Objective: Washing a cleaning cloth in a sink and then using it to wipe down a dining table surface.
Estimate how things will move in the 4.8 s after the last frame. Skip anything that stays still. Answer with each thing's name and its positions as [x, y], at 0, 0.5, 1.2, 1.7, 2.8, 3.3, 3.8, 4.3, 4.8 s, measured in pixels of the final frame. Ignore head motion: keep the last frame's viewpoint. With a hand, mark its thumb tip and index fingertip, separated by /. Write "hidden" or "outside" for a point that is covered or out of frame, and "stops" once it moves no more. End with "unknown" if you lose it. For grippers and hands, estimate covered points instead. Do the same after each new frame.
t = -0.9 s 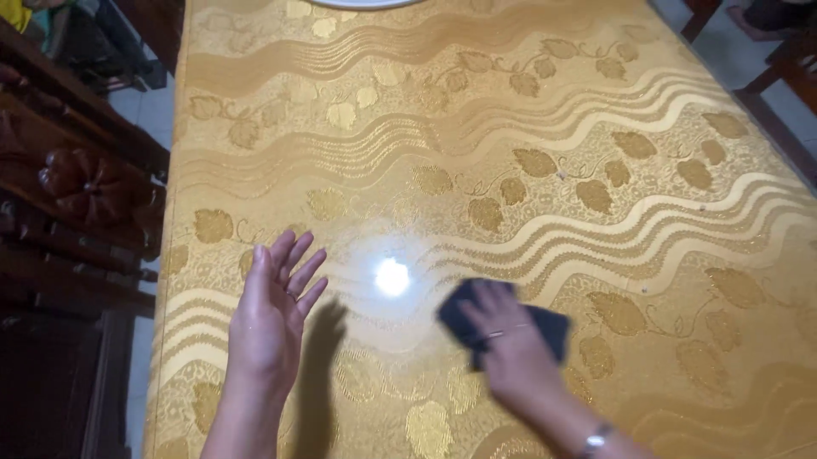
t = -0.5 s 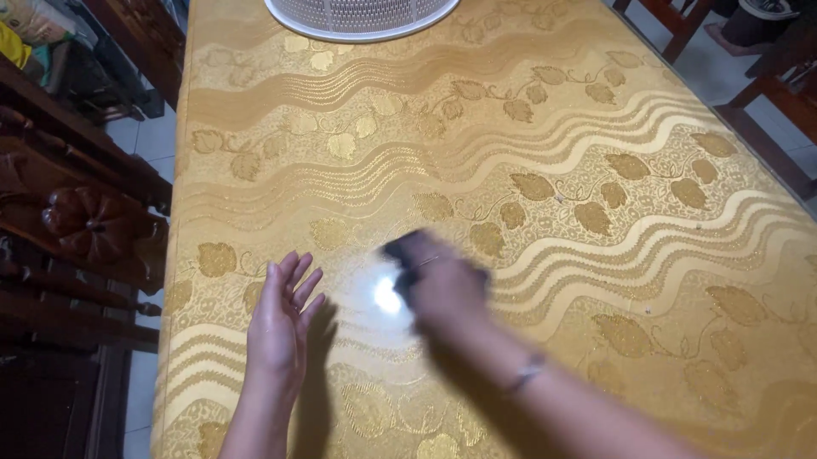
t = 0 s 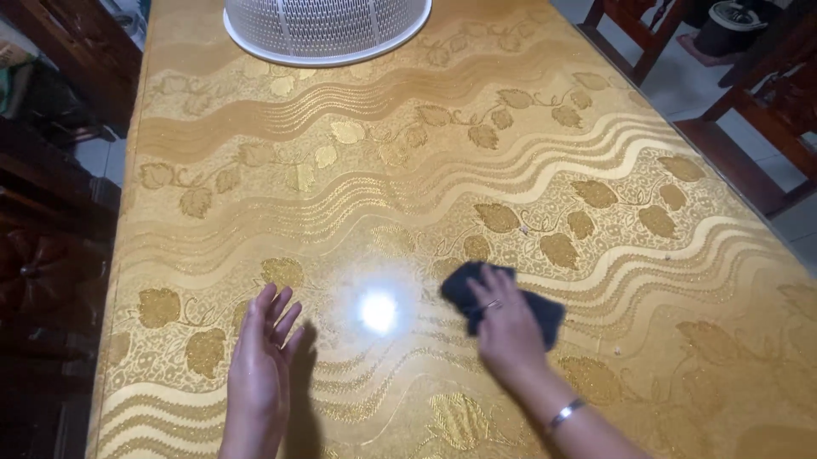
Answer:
dark gray cleaning cloth: [502, 303] [312, 323] [364, 302] [415, 198] [769, 233] [665, 245] [664, 174] [580, 205] [552, 121]
left hand: [250, 308]/[272, 285] [202, 296]/[233, 270] [242, 243]/[269, 225] [281, 191]/[297, 182] [409, 243]/[418, 233] [503, 283]/[488, 267] [544, 318]/[514, 291] outside/[605, 408] [649, 417]/[577, 382]
right hand: [488, 319]/[470, 278] [257, 352]/[249, 307] [350, 271]/[337, 279] [389, 200]/[390, 168] [816, 171]/[773, 187] [646, 252]/[621, 225] [658, 159]/[651, 154] [583, 212]/[560, 214] [550, 103]/[535, 94]

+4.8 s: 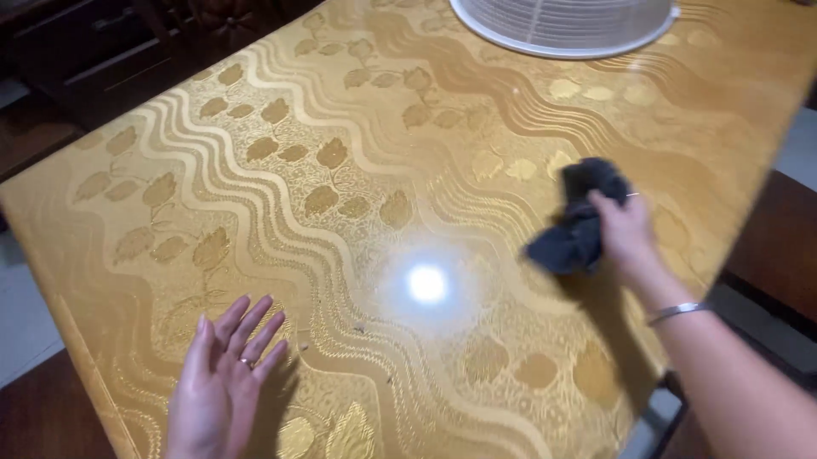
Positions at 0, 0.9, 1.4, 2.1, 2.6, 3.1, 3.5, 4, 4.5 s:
dark gray cleaning cloth: [578, 219] [408, 259] [506, 111] [352, 262] [406, 107] [271, 255] [356, 347] [233, 228] [318, 435]
left hand: [197, 325]/[247, 301] [219, 338]/[260, 299] [198, 361]/[239, 318] [219, 407]/[243, 351] outside/[202, 447] outside/[200, 439] outside outside outside
right hand: [584, 198]/[593, 184] [412, 217]/[402, 210] [483, 129]/[485, 107] [370, 271]/[334, 266] [397, 118]/[388, 96] [276, 261]/[266, 274] [350, 332]/[326, 338] [239, 243]/[223, 231] [311, 430]/[291, 442]

